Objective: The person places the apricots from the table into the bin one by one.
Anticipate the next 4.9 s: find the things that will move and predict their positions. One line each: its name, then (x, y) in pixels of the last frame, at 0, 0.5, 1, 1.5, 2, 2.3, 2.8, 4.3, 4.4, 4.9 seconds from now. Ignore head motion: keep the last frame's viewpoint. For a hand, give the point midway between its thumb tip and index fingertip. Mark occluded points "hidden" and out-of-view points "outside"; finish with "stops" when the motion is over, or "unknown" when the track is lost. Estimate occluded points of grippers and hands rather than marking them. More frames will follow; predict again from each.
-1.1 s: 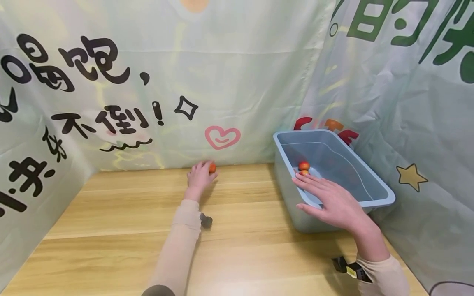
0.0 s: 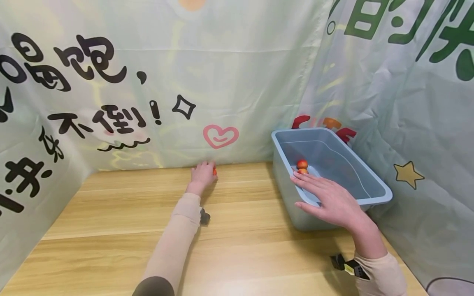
small orange-red apricot: (213, 171) (218, 174) (224, 172) (233, 166) (244, 161) (251, 159) (263, 156) (290, 153) (293, 154) hidden
left hand: (219, 173) (224, 175) (231, 173) (241, 167) (253, 162) (260, 160) (272, 157) (297, 154) (298, 155) (293, 158)

